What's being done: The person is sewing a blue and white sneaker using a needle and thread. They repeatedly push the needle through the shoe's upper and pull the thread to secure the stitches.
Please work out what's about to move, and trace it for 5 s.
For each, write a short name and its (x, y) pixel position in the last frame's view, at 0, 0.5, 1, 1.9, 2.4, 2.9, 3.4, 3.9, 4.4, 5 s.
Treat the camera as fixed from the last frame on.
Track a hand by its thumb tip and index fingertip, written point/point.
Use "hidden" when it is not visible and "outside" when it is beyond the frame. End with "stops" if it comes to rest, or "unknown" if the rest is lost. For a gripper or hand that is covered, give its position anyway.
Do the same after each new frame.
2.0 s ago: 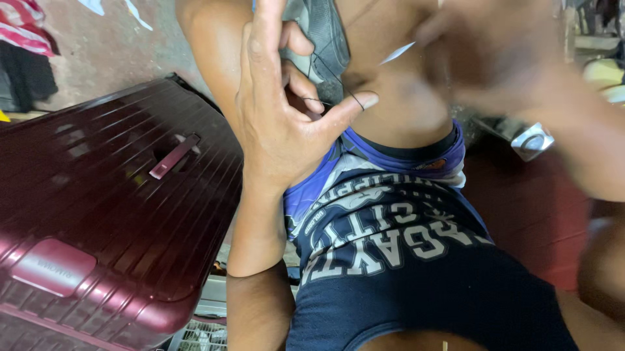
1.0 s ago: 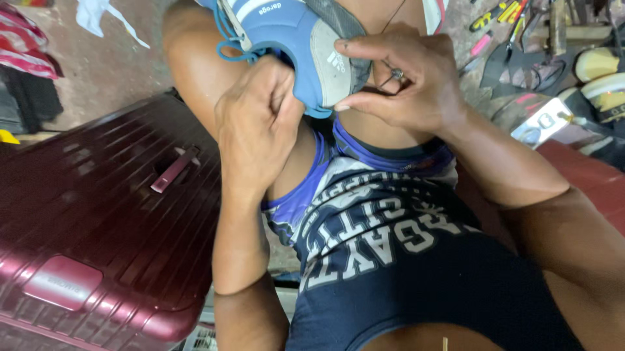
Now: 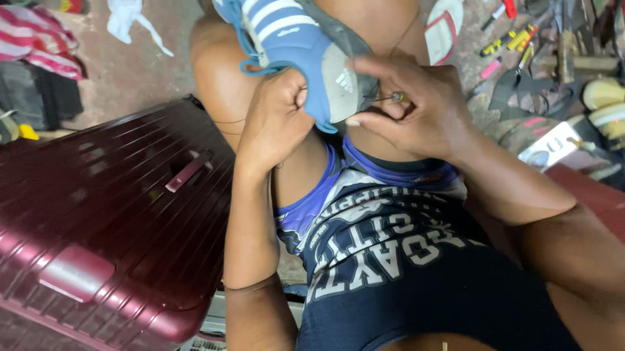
blue and white sneaker: (308, 54) (289, 48) (302, 57) (286, 52) (272, 54) (286, 50) (285, 50) (293, 53) (299, 69) (317, 62)
stitching awl with yellowish handle: (395, 98) (385, 83) (378, 109) (411, 34) (427, 76) (390, 100) (375, 91) (380, 90) (384, 89) (406, 83)
black thread: (229, 123) (225, 127) (250, 129) (356, 62) (361, 65) (374, 51) (374, 51) (374, 51) (374, 51) (203, 142)
left hand: (318, 96)/(303, 95) (302, 86)/(279, 110) (319, 121)/(311, 115) (283, 89)/(297, 59) (292, 83)/(293, 63) (306, 79)/(306, 58) (317, 83)/(305, 85) (323, 84)/(308, 88) (200, 156)/(183, 154) (258, 146)/(256, 129)
right hand: (353, 127)/(364, 54) (350, 122)/(370, 50) (349, 106)/(369, 111) (395, 30)/(388, 45) (410, 73)/(395, 56) (369, 97)/(355, 83) (373, 100)/(357, 80) (344, 104)/(357, 98) (366, 89)/(374, 88) (380, 81)/(389, 82)

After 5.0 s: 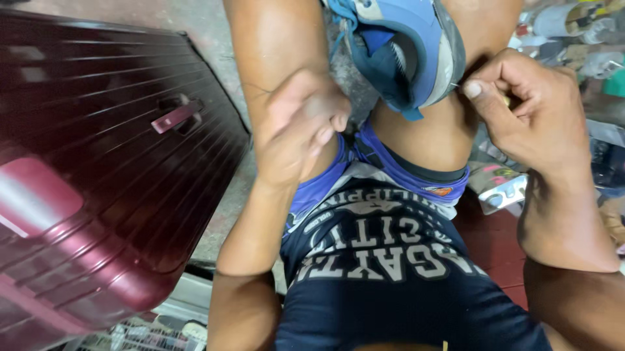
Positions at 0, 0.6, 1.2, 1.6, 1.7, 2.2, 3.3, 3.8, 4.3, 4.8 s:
blue and white sneaker: (405, 44) (405, 31) (396, 39) (396, 36) (394, 32) (410, 21) (415, 23) (418, 19) (413, 36) (397, 50)
stitching awl with yellowish handle: (496, 96) (484, 101) (492, 87) (497, 78) (504, 75) (496, 91) hidden hidden (521, 96) (475, 110)
black thread: (259, 90) (304, 70) (303, 69) (459, 72) (455, 75) (429, 87) (430, 107) (426, 111) (441, 77) (420, 97)
left hand: (334, 113)/(337, 93) (401, 74)/(396, 79) (382, 93)/(381, 83) (370, 82)/(379, 69) (370, 77)/(384, 62) (449, 106)/(446, 70) (452, 123)/(451, 17) (460, 127)/(459, 8) (375, 55)/(388, 40) (380, 70)/(367, 77)
right hand: (468, 85)/(475, 89) (452, 94)/(467, 89) (462, 109)/(480, 99) (460, 96)/(517, 77) (474, 88)/(524, 68) (469, 101)/(506, 93) (438, 97)/(451, 71) (453, 101)/(451, 81) (491, 105)/(499, 67) (480, 114)/(490, 106)

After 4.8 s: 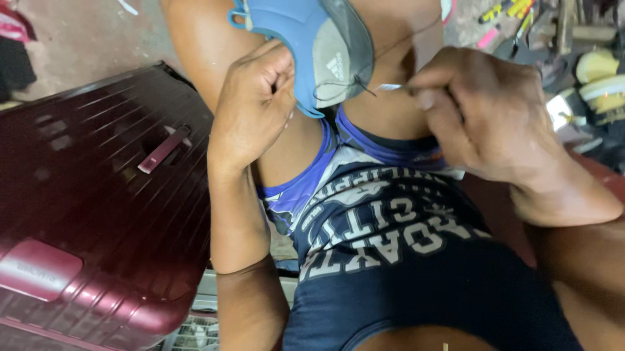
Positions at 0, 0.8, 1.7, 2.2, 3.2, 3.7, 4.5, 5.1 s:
blue and white sneaker: (312, 41) (302, 31) (317, 28) (310, 19) (289, 9) (298, 22) (301, 24) (303, 24)
stitching awl with yellowish handle: (410, 89) (379, 78) (410, 68) (415, 56) (365, 56) (374, 61) (389, 70) hidden
black thread: (356, 83) (350, 70) (371, 60) (378, 60) (236, 118) (395, 41) (399, 20) (399, 20)
left hand: (301, 69)/(289, 80) (270, 65)/(259, 92) (317, 56)/(298, 63) (312, 59)/(287, 83) (330, 84)/(326, 77) (291, 72)/(309, 62) (333, 65)/(322, 43) (333, 58)/(319, 55)
right hand: (417, 91)/(425, 80) (333, 112)/(358, 38) (368, 110)/(396, 9) (376, 91)/(401, 40) (333, 42)/(361, 51) outside/(480, 20) (401, 68)/(382, 60) (394, 73)/(385, 68)

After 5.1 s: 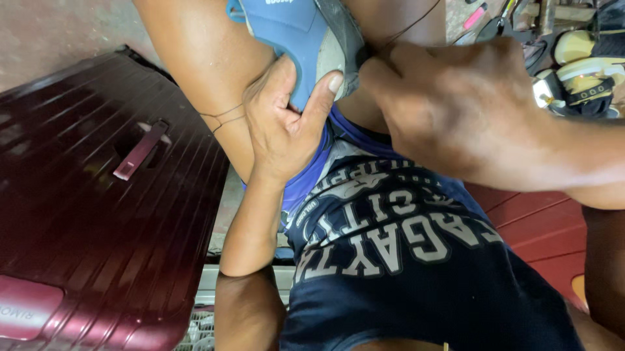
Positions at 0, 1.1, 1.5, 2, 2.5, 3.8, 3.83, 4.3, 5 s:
blue and white sneaker: (303, 34) (337, 60) (324, 56) (318, 51) (320, 46) (326, 39) (329, 38) (327, 50) (295, 55)
stitching awl with yellowish handle: hidden (454, 73) (442, 81) (405, 98) hidden (434, 96) (414, 109) (486, 110) (428, 115)
black thread: (410, 24) (210, 161) (313, 101) (447, 24) hidden (413, 74) (406, 83) (409, 123) (379, 65)
left hand: (338, 75)/(322, 70) (304, 148)/(275, 127) (266, 117)/(284, 120) (311, 96)/(298, 117) (309, 95)/(294, 105) (381, 109)/(376, 103) (374, 109)/(369, 105) (373, 146)/(359, 96) (400, 159)/(338, 62)
right hand: (406, 93)/(397, 87) (417, 86)/(431, 77) (410, 86)/(415, 75) (396, 103)/(421, 91) (425, 89)/(422, 76) (407, 137)/(434, 88) (399, 147)/(422, 98) (436, 132)/(443, 121) (423, 66)/(428, 38)

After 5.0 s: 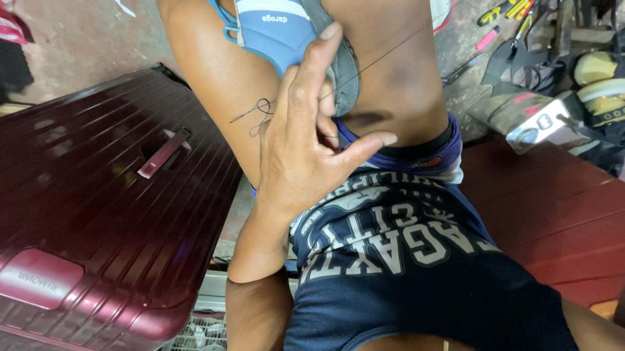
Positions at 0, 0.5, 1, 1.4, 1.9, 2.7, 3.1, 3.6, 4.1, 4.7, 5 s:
blue and white sneaker: (291, 37) (299, 33) (313, 49) (324, 46) (325, 44) (312, 43) (301, 38) (296, 35) (300, 55) (296, 92) (298, 103)
stitching awl with yellowish handle: (420, 104) (389, 109) (397, 86) (403, 84) (408, 76) (452, 77) (363, 64) (372, 74) (510, 64) (548, 255) outside
black thread: (376, 60) (357, 96) (374, 84) (272, 116) (233, 119) (389, 83) (238, 135) (249, 140) (395, 41) stops
left hand: (391, 142)/(325, 39) (385, 130)/(328, 42) (306, 98)/(318, 84) (195, 112)/(201, 117) (320, 81)/(314, 76) (303, 99)/(297, 98) (325, 95)/(323, 84) (316, 104)/(316, 105) (327, 103)/(325, 76) (294, 96)/(281, 110) (297, 110)/(301, 108)
right hand: (417, 62)/(421, 37) (400, 93)/(392, 68) (352, 129)/(367, 55) (347, 114)/(365, 60) (354, 110)/(369, 46) (399, 89)/(420, 85) (330, 61)/(360, 69) (336, 60)/(365, 69) (513, 12)/(487, 24) (593, 274)/(549, 254) outside

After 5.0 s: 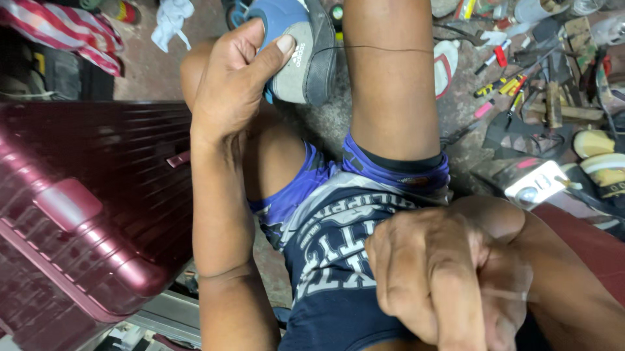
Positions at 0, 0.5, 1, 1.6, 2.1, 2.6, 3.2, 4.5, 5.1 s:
blue and white sneaker: (293, 41) (303, 24) (299, 17) (300, 23) (303, 26) (302, 26) (299, 28) (333, 32) (322, 22)
stitching awl with yellowish handle: (508, 294) (430, 149) (393, 79) (378, 63) (352, 47) (354, 56) hidden (411, 57) (399, 62)
left hand: (292, 45)/(295, 47) (311, 50)/(306, 32) (313, 51)/(307, 34) (313, 54)/(305, 39) (319, 54)/(294, 63) (315, 53)/(301, 57) (314, 52)/(302, 55) (297, 85)/(288, 73) (313, 48)/(312, 58)
right hand: (518, 346)/outside (472, 256)/(442, 286) (374, 72)/(369, 58) (361, 58)/(349, 45) (361, 58)/(348, 42) (355, 55)/(353, 50) (349, 62)/(354, 57) (386, 57)/(393, 53) (374, 66)/(381, 60)

